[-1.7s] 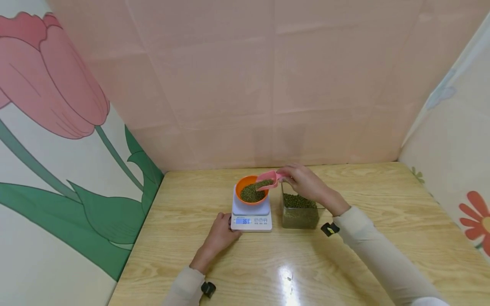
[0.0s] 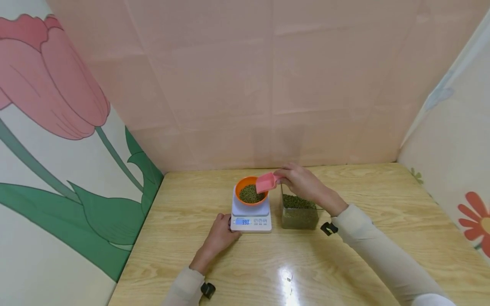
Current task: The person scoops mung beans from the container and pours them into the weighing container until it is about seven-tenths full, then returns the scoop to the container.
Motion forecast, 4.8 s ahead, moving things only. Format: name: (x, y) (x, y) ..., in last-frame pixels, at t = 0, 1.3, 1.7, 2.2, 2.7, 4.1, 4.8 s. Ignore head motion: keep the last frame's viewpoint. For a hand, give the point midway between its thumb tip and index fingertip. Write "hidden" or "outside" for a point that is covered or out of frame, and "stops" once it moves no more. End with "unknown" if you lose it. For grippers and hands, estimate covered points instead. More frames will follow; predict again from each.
pink plastic scoop: (267, 182) (272, 181) (277, 181) (286, 183) (294, 182) (307, 189) (308, 192)
right hand: (284, 179) (291, 180) (297, 179) (306, 181) (314, 181) (326, 185) (325, 191)

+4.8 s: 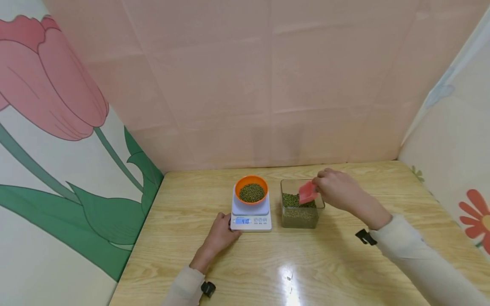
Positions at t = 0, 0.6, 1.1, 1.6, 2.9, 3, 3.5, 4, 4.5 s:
pink plastic scoop: (308, 191) (306, 194) (303, 196) (300, 197) (298, 199) stops
right hand: (325, 190) (321, 194) (319, 196) (318, 198) (308, 200) stops

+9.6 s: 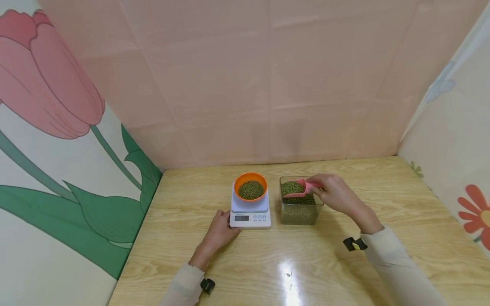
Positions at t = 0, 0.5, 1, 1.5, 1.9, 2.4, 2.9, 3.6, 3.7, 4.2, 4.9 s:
pink plastic scoop: (296, 188) (297, 186) (298, 185) (301, 183) (301, 181) (301, 180) (298, 179) (289, 176) (288, 176) (282, 174) (276, 173)
right hand: (316, 187) (318, 185) (322, 183) (324, 182) (324, 181) (325, 180) (321, 178) (310, 175) (309, 174) (303, 173) (296, 173)

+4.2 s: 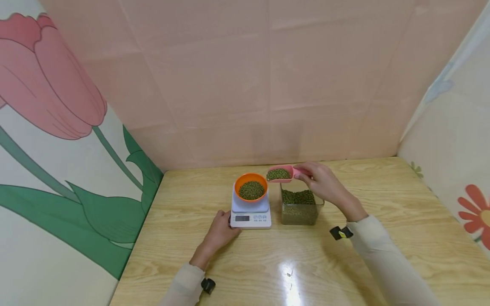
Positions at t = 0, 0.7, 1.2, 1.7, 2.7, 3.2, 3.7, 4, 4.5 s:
pink plastic scoop: (283, 174) (276, 174) (275, 174) (274, 175) (271, 177) stops
right hand: (303, 173) (296, 173) (293, 174) (293, 173) (290, 175) (288, 175) stops

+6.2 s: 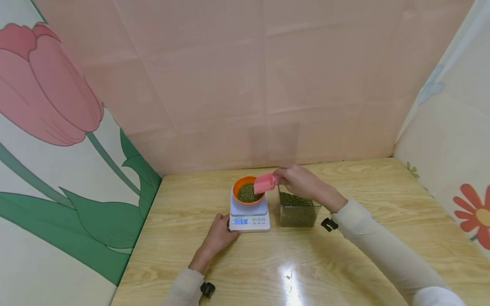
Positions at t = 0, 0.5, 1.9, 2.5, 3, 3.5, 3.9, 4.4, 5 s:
pink plastic scoop: (266, 182) (270, 181) (297, 180) (301, 187) (301, 190) (301, 192) (300, 193) stops
right hand: (283, 181) (290, 180) (318, 178) (322, 184) (319, 188) (320, 190) (317, 192) (315, 193) (313, 194)

